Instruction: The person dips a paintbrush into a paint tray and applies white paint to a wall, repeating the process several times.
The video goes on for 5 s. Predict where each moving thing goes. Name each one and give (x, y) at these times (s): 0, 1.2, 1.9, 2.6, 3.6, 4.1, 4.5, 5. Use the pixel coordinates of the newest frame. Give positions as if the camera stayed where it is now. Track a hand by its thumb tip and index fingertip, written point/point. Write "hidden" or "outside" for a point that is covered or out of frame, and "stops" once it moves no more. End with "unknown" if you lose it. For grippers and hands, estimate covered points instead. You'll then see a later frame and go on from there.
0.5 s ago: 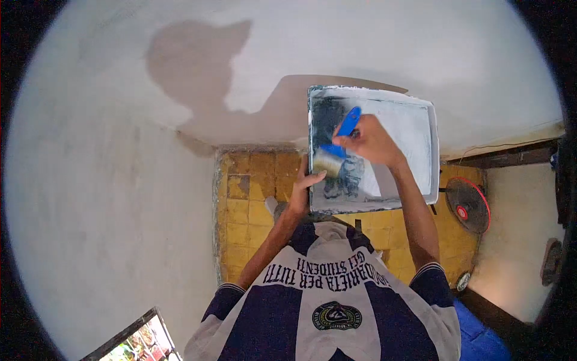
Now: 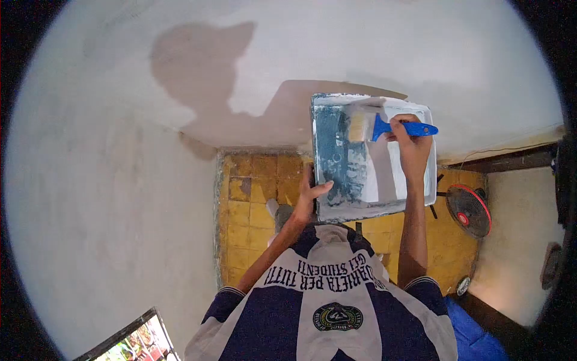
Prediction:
blue-handled paintbrush: (389, 128) (364, 122) (370, 136) (356, 121) (343, 141) (342, 157) (345, 104) (374, 152)
left hand: (331, 182)/(321, 162) (325, 193)/(319, 162) (319, 193)/(305, 166) (320, 191)/(306, 164) (320, 193)/(311, 163) (321, 191)/(315, 161) (319, 189)/(309, 164) (315, 188)/(317, 180)
right hand: (393, 122)/(393, 119) (372, 112)/(370, 113) (372, 126)/(370, 129) (355, 126)/(359, 119) (341, 147)/(338, 137) (338, 172)/(338, 164) (341, 109)/(341, 101) (365, 157)/(364, 151)

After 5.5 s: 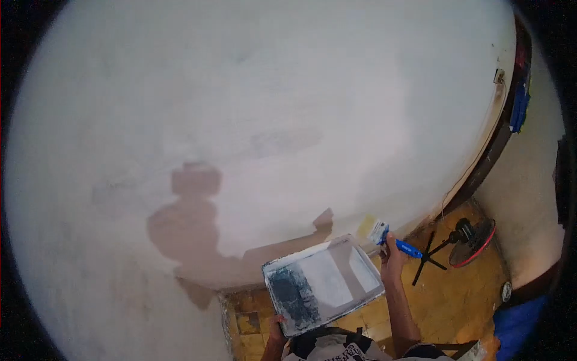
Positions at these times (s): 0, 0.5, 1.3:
blue-handled paintbrush: (389, 238) (404, 186) (362, 78)
right hand: (390, 236)/(386, 234) (402, 183)/(401, 176) (346, 67)/(346, 60)

